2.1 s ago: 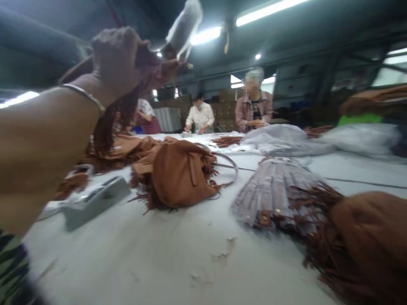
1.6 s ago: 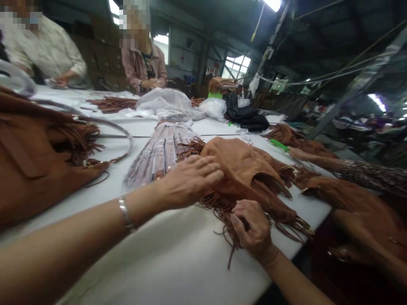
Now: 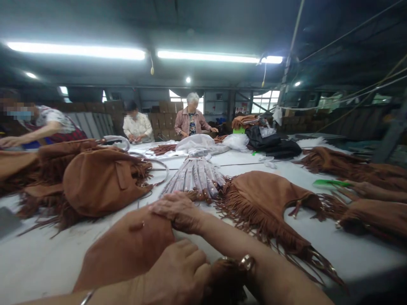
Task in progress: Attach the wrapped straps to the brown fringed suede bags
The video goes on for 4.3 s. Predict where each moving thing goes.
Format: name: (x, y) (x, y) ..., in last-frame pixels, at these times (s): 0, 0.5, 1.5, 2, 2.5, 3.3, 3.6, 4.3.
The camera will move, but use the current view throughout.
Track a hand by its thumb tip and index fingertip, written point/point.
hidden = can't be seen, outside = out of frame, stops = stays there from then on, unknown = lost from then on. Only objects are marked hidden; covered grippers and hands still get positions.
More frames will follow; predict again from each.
brown fringed suede bag: (130, 250) (157, 223) (161, 237) (135, 252) (135, 252) (135, 252) (159, 257) (165, 266)
plastic-wrapped strap: hidden hidden (208, 186) (200, 227) (197, 254) (229, 294) (279, 260) (255, 225)
left hand: (217, 280)/(210, 274) (200, 217)/(198, 216) (200, 205)/(194, 212) (189, 177)/(194, 183) (199, 193)/(198, 210) (229, 238)/(240, 281) (208, 218)/(205, 226) (179, 199)/(175, 202)
right hand: (167, 214)/(156, 207) (209, 180)/(211, 188) (205, 193)/(211, 196) unknown

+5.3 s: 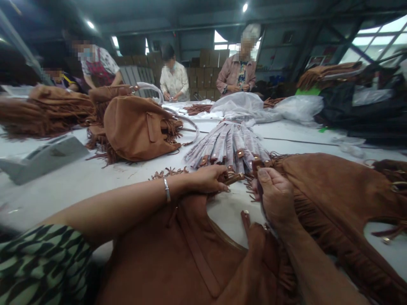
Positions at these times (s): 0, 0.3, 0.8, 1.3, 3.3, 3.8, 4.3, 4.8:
brown fringed suede bag: (181, 258) (179, 251) (175, 232) (174, 228) hidden hidden (167, 217) (176, 227)
plastic-wrapped strap: (270, 216) (254, 206) (240, 196) (244, 202) hidden hidden hidden (254, 212)
left hand: (227, 190)/(225, 180) (227, 194)/(226, 185) (219, 184)/(223, 178) (222, 182)/(217, 180) unknown
right hand: (257, 168)/(252, 179) (241, 175)/(241, 187) (233, 181)/(234, 189) (233, 180)/(234, 189) unknown

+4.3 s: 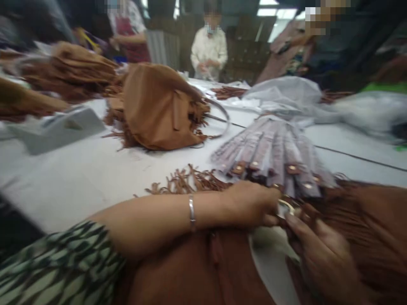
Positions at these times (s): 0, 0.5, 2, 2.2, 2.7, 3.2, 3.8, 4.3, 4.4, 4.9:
brown fringed suede bag: (200, 267) (210, 296) (206, 304) outside outside outside outside outside outside outside
left hand: (285, 227)/(275, 213) (292, 239)/(292, 220) (291, 251)/(278, 233) (291, 251)/(278, 233) (291, 255)/(280, 236) (290, 254)/(279, 234) (288, 252)/(284, 232) (282, 239)/(290, 220) (283, 242)/(288, 222) (285, 217)/(288, 213)

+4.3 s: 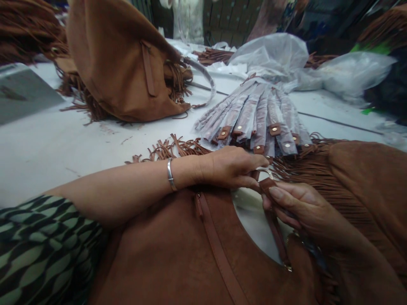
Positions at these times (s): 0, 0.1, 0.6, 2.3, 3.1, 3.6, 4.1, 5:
brown fringed suede bag: (192, 252) (192, 252) (194, 256) outside outside (203, 267) (214, 262) (189, 295)
plastic-wrapped strap: (313, 244) (313, 244) (327, 249) (368, 205) (316, 197) (281, 164) (282, 167) (285, 174)
left hand: (258, 187)/(266, 171) (258, 188)/(264, 173) (261, 167)/(264, 166) (378, 234)/(347, 243) (327, 276)/(361, 256) (314, 242)/(322, 220) (321, 238)/(317, 221) (323, 233)/(296, 209)
right hand: (266, 187)/(263, 207) (266, 187)/(263, 207) (315, 167)/(288, 169) (334, 276)/(326, 281) (373, 211)/(349, 223) (320, 186)/(307, 197) unknown

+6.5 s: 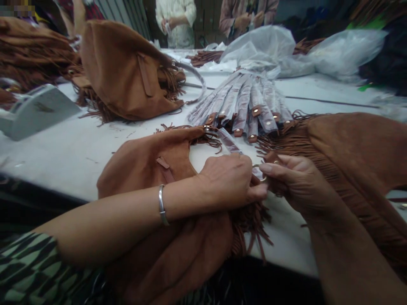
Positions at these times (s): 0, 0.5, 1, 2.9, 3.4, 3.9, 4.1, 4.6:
brown fringed suede bag: (169, 216) (170, 219) (165, 218) (165, 215) (162, 212) (159, 211) (159, 211) (159, 208)
plastic-wrapped strap: (234, 147) (250, 161) (237, 160) (240, 157) (250, 150) (255, 152) (255, 152) (257, 158)
left hand: (264, 182)/(245, 175) (262, 184)/(243, 186) (263, 189)/(245, 185) (250, 177)/(241, 174) (248, 181)/(238, 175) (250, 187)/(241, 182) (252, 185)/(242, 181) (252, 183)/(241, 175)
right hand: (259, 166)/(265, 171) (277, 157)/(282, 182) (269, 191)/(280, 187) (259, 184)/(258, 189) (272, 163)/(263, 168) (304, 204)/(274, 198) (282, 195)/(276, 199) (269, 200)/(289, 219)

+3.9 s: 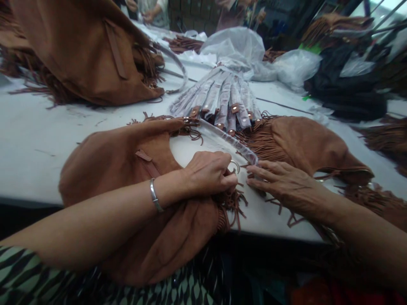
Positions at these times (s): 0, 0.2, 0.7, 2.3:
plastic-wrapped strap: (234, 144) (234, 144) (238, 149) (221, 143)
left hand: (232, 174)/(224, 170) (233, 172)/(224, 169) (233, 170)/(223, 164) (231, 183)/(229, 182)
right hand: (268, 185)/(248, 182) (254, 179)/(249, 182) (247, 183)/(260, 195) (240, 164)/(253, 176)

